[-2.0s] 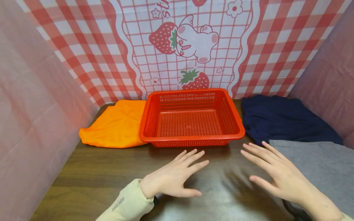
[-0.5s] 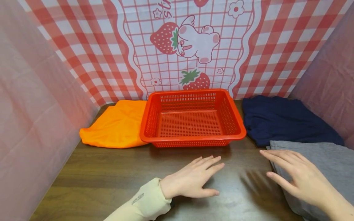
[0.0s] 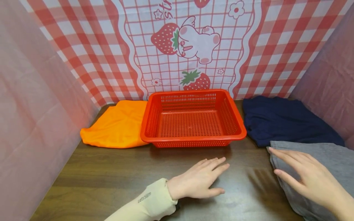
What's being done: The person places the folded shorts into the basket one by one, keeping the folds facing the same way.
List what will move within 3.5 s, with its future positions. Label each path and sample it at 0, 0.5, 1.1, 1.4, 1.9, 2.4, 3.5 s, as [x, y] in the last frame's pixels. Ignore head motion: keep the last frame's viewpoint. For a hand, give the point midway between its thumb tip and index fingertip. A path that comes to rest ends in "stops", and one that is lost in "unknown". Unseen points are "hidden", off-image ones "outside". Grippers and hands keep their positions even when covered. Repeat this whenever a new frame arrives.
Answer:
left hand: [229, 176] [234, 176] [243, 178] [246, 177] [248, 176] [253, 177] [264, 177]
right hand: [273, 161] [285, 155] [295, 153] [298, 153] [302, 152] [312, 153] [330, 155]

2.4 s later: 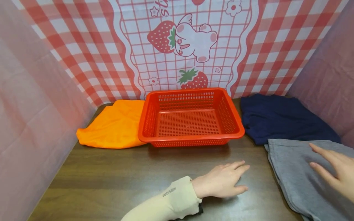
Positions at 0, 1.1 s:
left hand: [252, 175] [263, 176]
right hand: [310, 151] [328, 152]

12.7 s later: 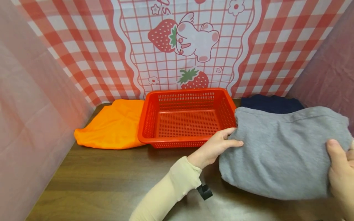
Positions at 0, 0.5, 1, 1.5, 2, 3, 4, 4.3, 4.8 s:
folded gray shorts: [285, 152] [273, 140] [259, 134] [251, 130] [240, 125] [215, 118] [199, 115] [199, 115] [197, 112]
left hand: [245, 135] [236, 126] [228, 119] [224, 116] [215, 111] [194, 106] [178, 104] [178, 103] [177, 98]

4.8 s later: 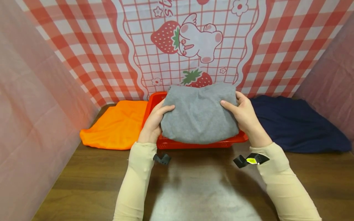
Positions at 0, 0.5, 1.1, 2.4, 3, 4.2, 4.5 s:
folded gray shorts: [200, 114] [198, 114] [197, 118] [194, 116] [194, 118] [191, 119] [191, 119]
left hand: [179, 100] [177, 99] [176, 106] [173, 106] [174, 108] [168, 110] [165, 109]
right hand: [224, 97] [222, 97] [219, 102] [215, 102] [217, 103] [218, 111] [219, 112]

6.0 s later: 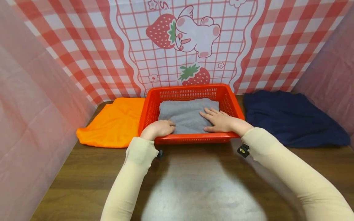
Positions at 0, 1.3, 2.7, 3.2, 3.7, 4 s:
left hand: [180, 126] [177, 110] [183, 113] [196, 110] [197, 115] [189, 112]
right hand: [205, 120] [210, 128] [211, 127] [214, 128] [213, 128] [211, 114]

